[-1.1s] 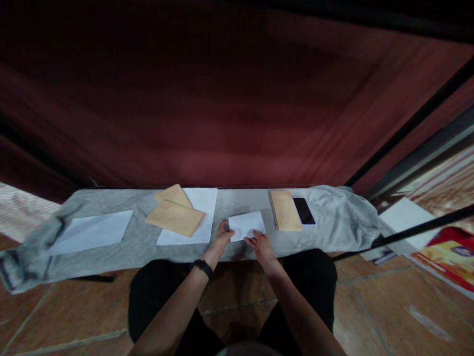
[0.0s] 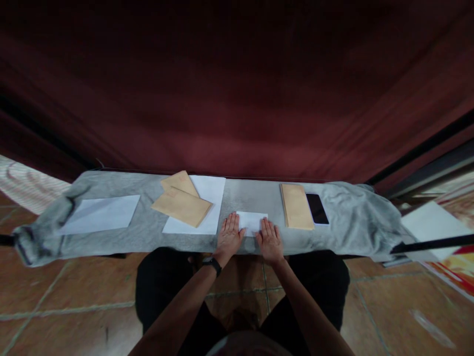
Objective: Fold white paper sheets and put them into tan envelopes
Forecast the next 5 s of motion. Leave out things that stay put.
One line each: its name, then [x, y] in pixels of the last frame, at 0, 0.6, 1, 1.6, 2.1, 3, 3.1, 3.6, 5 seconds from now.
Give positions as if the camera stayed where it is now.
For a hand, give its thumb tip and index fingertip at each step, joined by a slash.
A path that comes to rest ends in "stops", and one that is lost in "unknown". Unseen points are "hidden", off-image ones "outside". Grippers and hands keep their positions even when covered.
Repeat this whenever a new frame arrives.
tan envelope: [182, 207] [182, 207] [181, 206] [205, 218] [216, 237] [225, 246] [227, 247] [233, 256] [253, 323]
left hand: [242, 230]/[237, 217] [242, 237]/[242, 224] [201, 223]/[202, 215] [220, 240]/[226, 235] [228, 257]/[233, 225] [236, 259]/[245, 233] [238, 260]/[247, 234] [241, 270]/[256, 246] [234, 352]/[254, 301]
right hand: [258, 234]/[262, 221] [251, 236]/[252, 223] [252, 237]/[254, 223] [228, 224]/[225, 221] [238, 241]/[236, 238] [261, 237]/[261, 232] [264, 241]/[260, 237] [254, 260]/[246, 247] unknown

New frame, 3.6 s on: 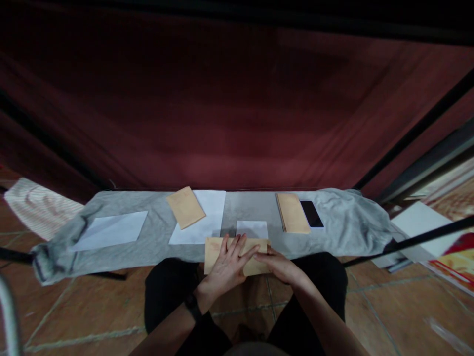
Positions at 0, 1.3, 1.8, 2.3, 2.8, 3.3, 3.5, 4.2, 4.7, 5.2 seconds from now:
folded white paper: [252, 230] [252, 230] [252, 230] [252, 230] [253, 231] [259, 223] [266, 214] [260, 231] [261, 231] [264, 226]
tan envelope: [236, 256] [258, 321] [256, 322] [246, 278] [221, 236] [217, 235] [219, 236] [222, 239] [236, 237] [242, 239]
left hand: [245, 273]/[257, 248] [242, 355]/[258, 303] [237, 338]/[259, 311] [228, 285]/[245, 265] [208, 248]/[212, 225] [205, 251]/[207, 225] [207, 251]/[209, 226] [210, 252]/[212, 226] [224, 250]/[226, 224] [229, 250]/[232, 224]

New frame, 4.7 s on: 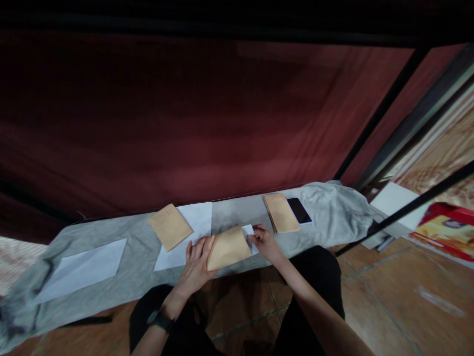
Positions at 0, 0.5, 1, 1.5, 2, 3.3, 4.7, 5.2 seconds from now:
tan envelope: [226, 249] [232, 250] [235, 229] [237, 230] [238, 230] [236, 235] stops
left hand: [215, 265]/[213, 237] [221, 264]/[220, 237] [223, 250]/[208, 234] [246, 248]/[242, 247] [235, 246]/[232, 240] [246, 255]/[244, 239] [240, 260]/[245, 250] [242, 224]/[241, 214]
right hand: [251, 237]/[248, 240] [251, 239]/[251, 235] [257, 234]/[256, 237] [254, 238]/[253, 239] [259, 242]/[257, 239] [226, 215]/[224, 211] [242, 247]/[237, 236] [245, 258]/[239, 248]

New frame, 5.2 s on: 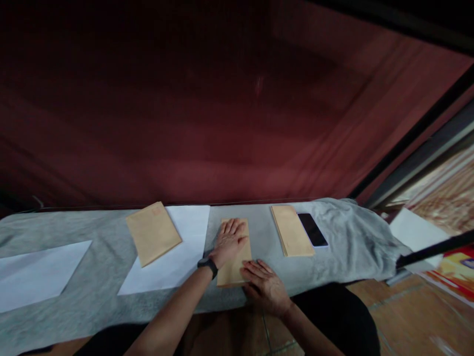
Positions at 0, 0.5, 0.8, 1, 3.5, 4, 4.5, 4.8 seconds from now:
tan envelope: [235, 251] [236, 248] [235, 250] [235, 252] [249, 237] [244, 246] stops
left hand: [245, 238]/[244, 225] [234, 262]/[240, 251] [227, 283]/[236, 268] [227, 288]/[237, 271] [250, 263]/[242, 245] [233, 276]/[238, 257] [250, 267]/[252, 252] [254, 242]/[255, 229]
right hand: [247, 288]/[240, 273] [248, 279]/[242, 275] [252, 280]/[242, 274] [244, 298]/[237, 280] [252, 271]/[244, 270] [254, 280]/[245, 285] [251, 297]/[248, 278] [251, 296]/[247, 274]

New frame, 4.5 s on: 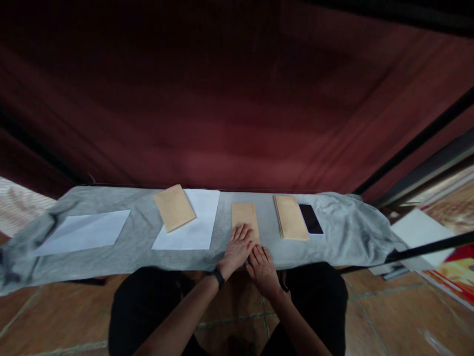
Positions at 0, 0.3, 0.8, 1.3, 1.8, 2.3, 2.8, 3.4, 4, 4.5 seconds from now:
left hand: [250, 243]/[253, 232] [256, 225]/[257, 214] [254, 220]/[256, 210] [251, 238]/[258, 230] [246, 274]/[253, 254] [256, 268]/[259, 251] [259, 269]/[260, 251] [252, 256]/[255, 244] [256, 220]/[256, 209] [252, 254]/[257, 240]
right hand: [248, 265]/[247, 251] [248, 264]/[246, 247] [248, 265]/[245, 248] [250, 266]/[245, 251] [255, 250]/[249, 241] [248, 224]/[249, 213] [251, 228]/[249, 218] [259, 265]/[253, 250] stops

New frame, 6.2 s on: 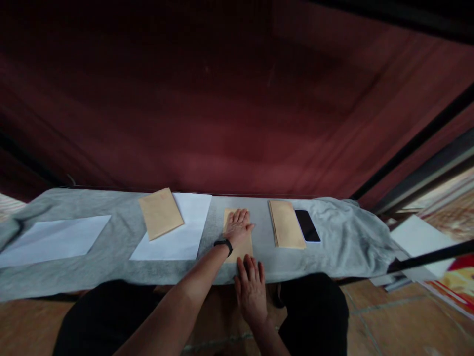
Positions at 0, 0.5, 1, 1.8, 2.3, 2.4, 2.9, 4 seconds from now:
left hand: [253, 226]/[250, 213] [240, 268]/[242, 251] [236, 264]/[243, 255] [236, 254]/[233, 259] [241, 264]/[244, 256] [246, 258]/[248, 246] [248, 229]/[246, 217] [239, 261]/[243, 244]
right hand: [239, 278]/[239, 260] [246, 276]/[243, 261] [251, 262]/[249, 254] [237, 271]/[233, 255] [237, 279]/[233, 264] [237, 279]/[232, 265] [236, 277]/[232, 261] [233, 279]/[233, 266]

